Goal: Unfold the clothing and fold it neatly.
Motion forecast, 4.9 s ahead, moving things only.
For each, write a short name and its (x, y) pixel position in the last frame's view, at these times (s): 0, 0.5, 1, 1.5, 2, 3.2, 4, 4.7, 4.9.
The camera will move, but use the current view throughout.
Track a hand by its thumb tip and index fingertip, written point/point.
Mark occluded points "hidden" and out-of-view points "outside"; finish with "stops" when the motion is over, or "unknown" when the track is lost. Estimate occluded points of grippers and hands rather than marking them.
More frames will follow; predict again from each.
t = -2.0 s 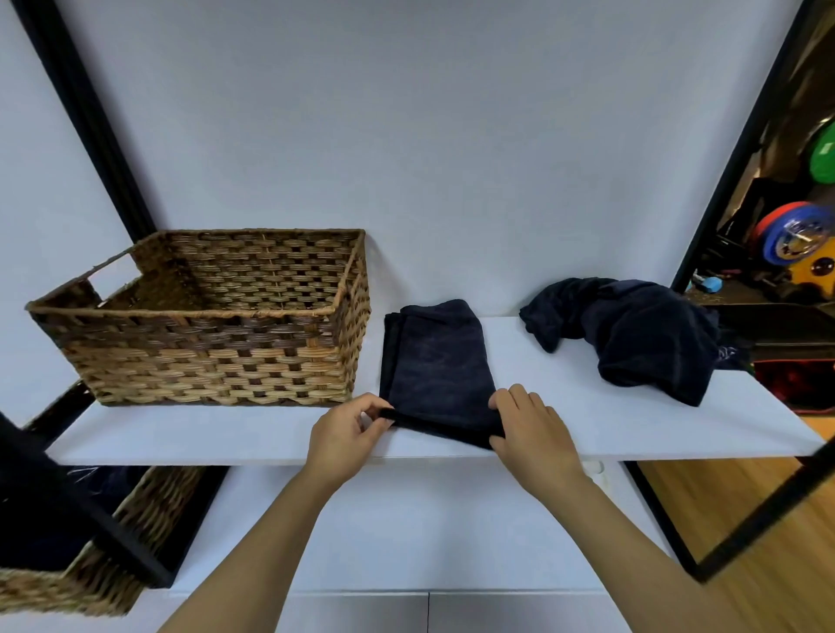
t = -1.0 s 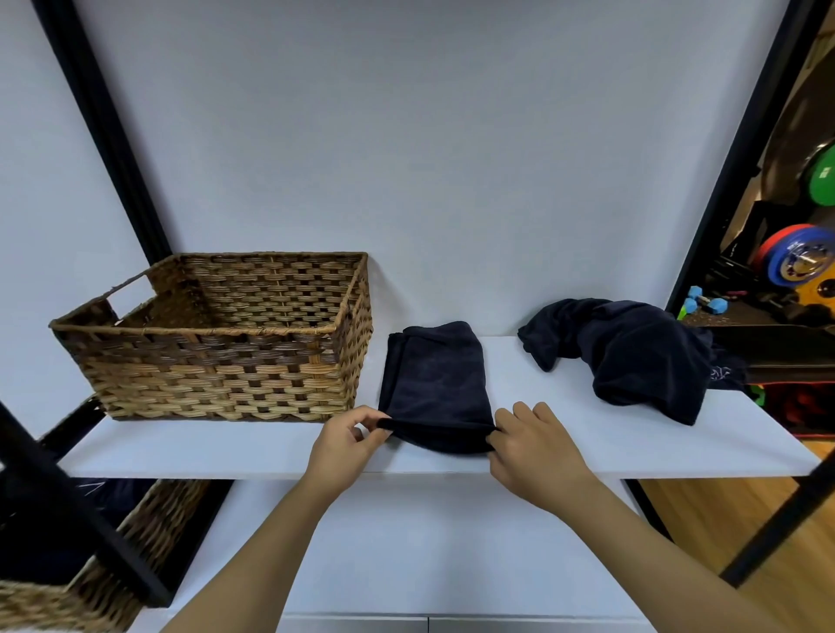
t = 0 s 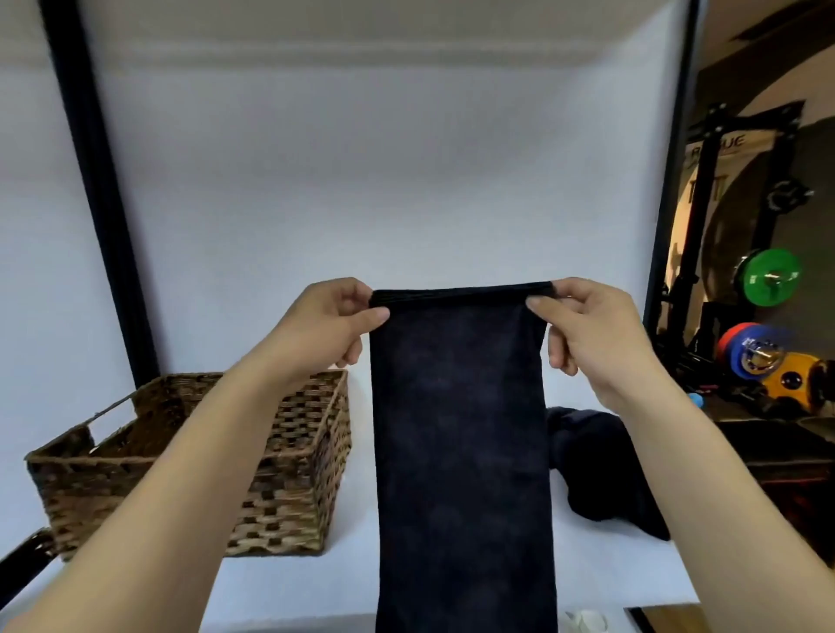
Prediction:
dark navy towel: (462, 457) (454, 398) (461, 439) (447, 344) (439, 519) (440, 508) (437, 507) (443, 509) (444, 498)
left hand: (384, 308)/(374, 309) (390, 314)/(384, 315) (392, 302)/(389, 313) (394, 347)/(397, 347) (395, 615)/(401, 578) (411, 566)/(428, 546) (406, 603)/(428, 570) (423, 532)/(417, 545) (418, 535)/(424, 530)
right hand: (530, 299)/(531, 301) (527, 306)/(528, 308) (518, 302)/(525, 308) (500, 357)/(501, 347) (511, 616)/(500, 581) (480, 552)/(496, 546) (486, 591)/(485, 563) (477, 537)/(490, 555) (475, 529)/(481, 537)

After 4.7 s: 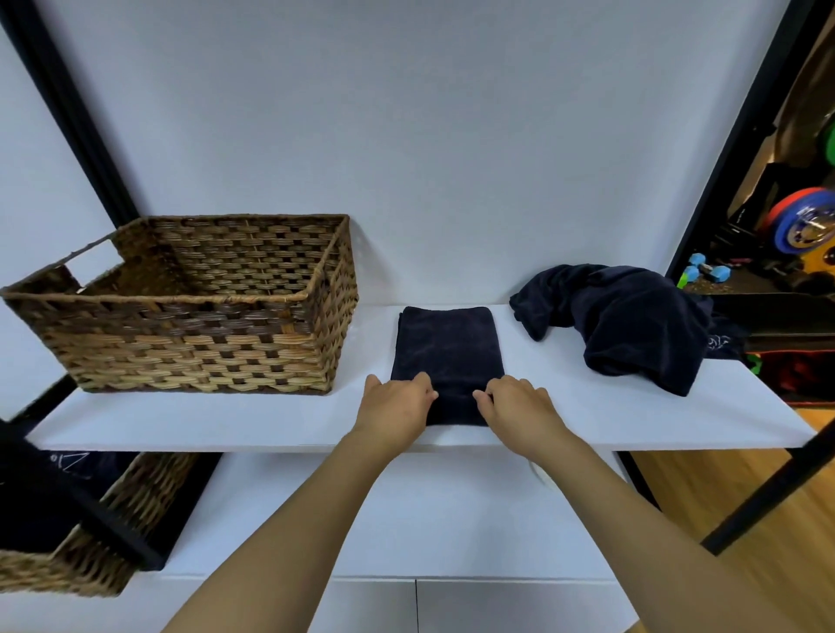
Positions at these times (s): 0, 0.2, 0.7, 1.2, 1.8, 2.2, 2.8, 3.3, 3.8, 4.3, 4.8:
dark navy towel: (449, 362) (450, 352) (449, 344) (450, 347) (453, 366) (456, 356) (455, 349) (455, 345) (459, 347) (464, 349) (472, 350)
left hand: (427, 382)/(420, 392) (423, 384)/(429, 380) (443, 388)/(432, 395) (444, 369)/(436, 387) (456, 417)/(444, 397) (450, 356)/(432, 383) (455, 370)/(437, 379) (448, 339)/(433, 363) (473, 382)/(438, 365) (470, 366)/(444, 356) (463, 337)/(446, 356)
right hand: (483, 388)/(495, 404) (481, 380)/(486, 388) (457, 409)/(461, 388) (467, 389)/(478, 394) (466, 380)/(487, 397) (468, 395)/(482, 382) (468, 352)/(494, 377) (474, 345)/(486, 371) (482, 337)/(490, 354) (479, 334)/(493, 361) (488, 334)/(493, 355)

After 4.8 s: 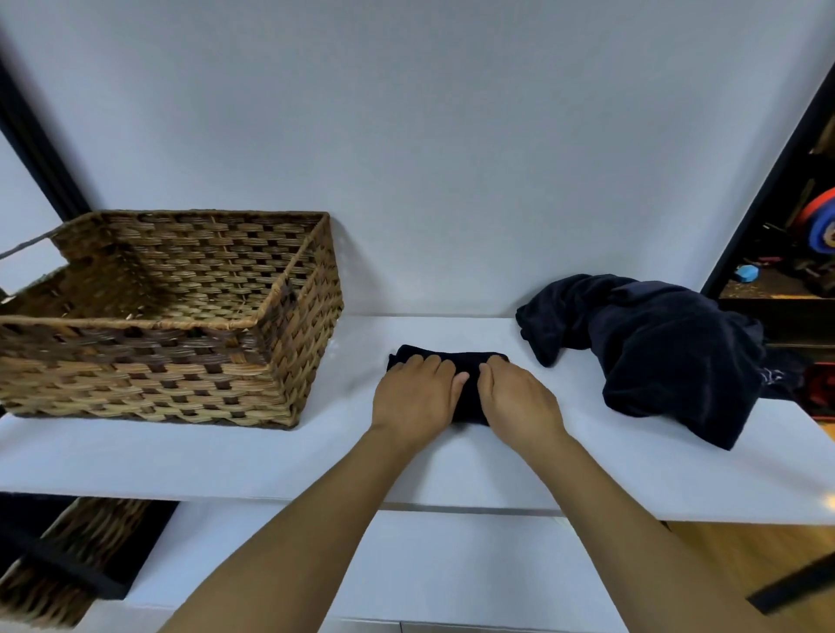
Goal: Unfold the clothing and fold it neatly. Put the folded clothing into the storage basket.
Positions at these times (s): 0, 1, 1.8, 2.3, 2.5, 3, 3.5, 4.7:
dark navy towel: (468, 384) (465, 389) (468, 390) (465, 396) (458, 384) (458, 364) (437, 287) (209, 201)
left hand: (458, 369)/(437, 388) (456, 367)/(441, 381) (458, 360)/(444, 375) (477, 412)/(436, 397) (478, 399)/(441, 391) (464, 370)/(441, 364) (434, 269)/(432, 288) (216, 232)/(179, 205)
right hand: (488, 365)/(494, 390) (479, 367)/(492, 384) (490, 367)/(497, 392) (498, 370)/(498, 393) (500, 362)/(497, 385) (489, 341)/(498, 339) (424, 295)/(423, 263) (218, 220)/(245, 188)

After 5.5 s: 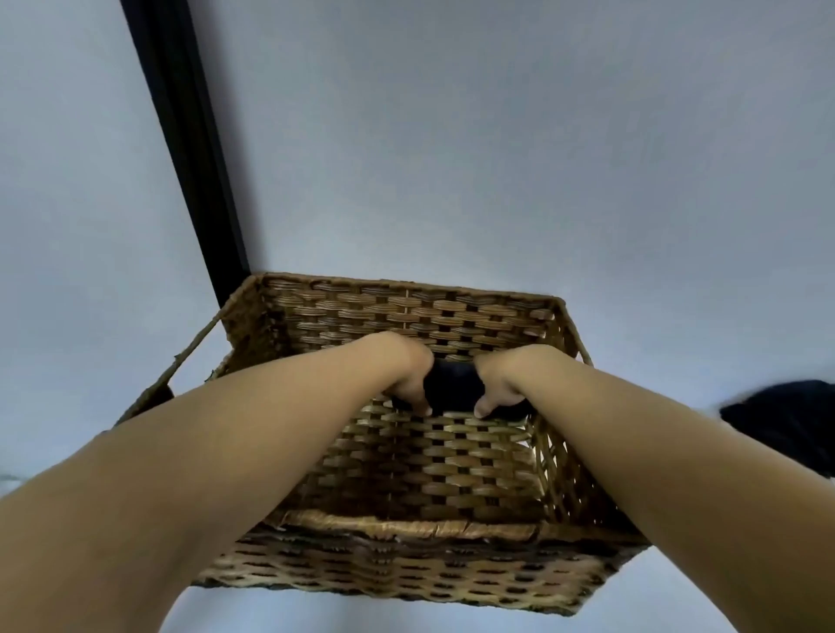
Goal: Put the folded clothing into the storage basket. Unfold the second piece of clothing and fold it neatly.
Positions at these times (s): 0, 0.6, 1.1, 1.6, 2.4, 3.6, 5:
left hand: (432, 414)/(416, 385) (427, 393)/(411, 358) (439, 388)/(420, 361) (532, 309)/(540, 226) outside outside outside
right hand: (470, 414)/(485, 379) (493, 406)/(487, 378) (474, 410)/(482, 367) (566, 310)/(580, 240) outside outside outside

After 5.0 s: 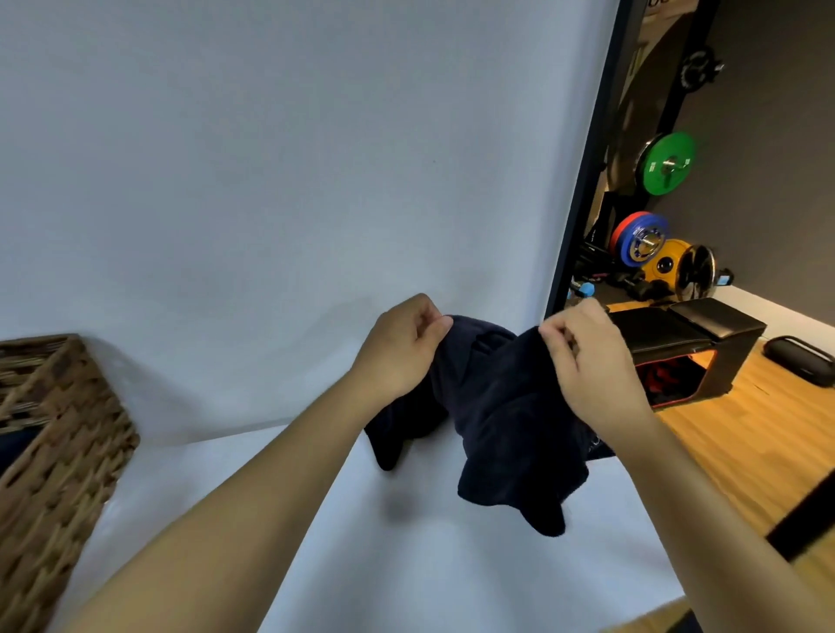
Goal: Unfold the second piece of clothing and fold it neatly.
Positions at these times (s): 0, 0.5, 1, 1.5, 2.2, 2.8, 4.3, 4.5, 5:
navy towel with white logo: (515, 411) (576, 368) (540, 326) (531, 327) (373, 369) (283, 489) (212, 467) (221, 493) (265, 462)
left hand: (446, 314)/(438, 332) (487, 270)/(478, 280) (488, 225)/(477, 253) (488, 185)/(464, 222) (325, 211)/(313, 222) (200, 420)/(218, 430) (120, 409)/(112, 424) (125, 426)/(123, 433) (151, 392)/(154, 394)
right hand: (547, 327)/(543, 335) (594, 222)/(580, 235) (524, 282)/(550, 245) (560, 254)/(554, 306) (452, 199)/(488, 260) (325, 450)/(322, 427) (330, 355)/(332, 347) (332, 398)/(342, 396) (374, 358)/(398, 368)

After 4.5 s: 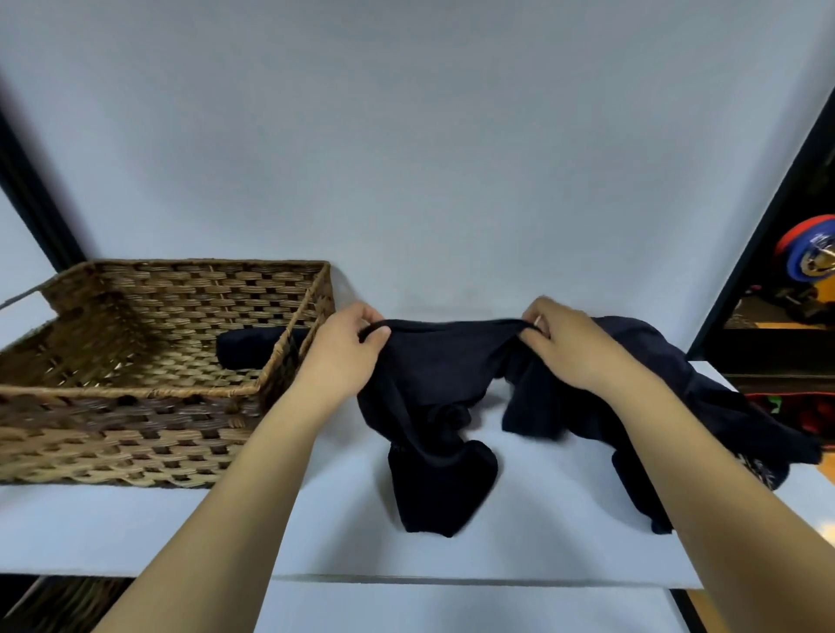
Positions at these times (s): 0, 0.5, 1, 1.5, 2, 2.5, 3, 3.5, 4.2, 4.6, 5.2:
navy towel with white logo: (441, 385) (493, 361) (501, 487) (494, 508) (469, 378) (480, 435) (481, 325) (408, 411) (399, 440) (397, 437) (398, 444)
left hand: (385, 322)/(385, 327) (412, 300)/(408, 303) (416, 419)/(400, 438) (374, 413)/(387, 398) (356, 263)/(369, 239) (395, 335)/(405, 325) (377, 285)/(389, 289) (473, 455)/(466, 418) (486, 439)/(471, 428) (501, 419)/(480, 424) (496, 410)/(474, 414)
right hand: (524, 333)/(533, 333) (601, 293)/(617, 306) (500, 429)/(517, 393) (490, 442)/(513, 434) (567, 283)/(570, 283) (544, 326)/(544, 317) (551, 271)/(558, 264) (416, 549)/(411, 547) (508, 392)/(529, 426) (533, 414)/(550, 427) (512, 423)/(507, 432)

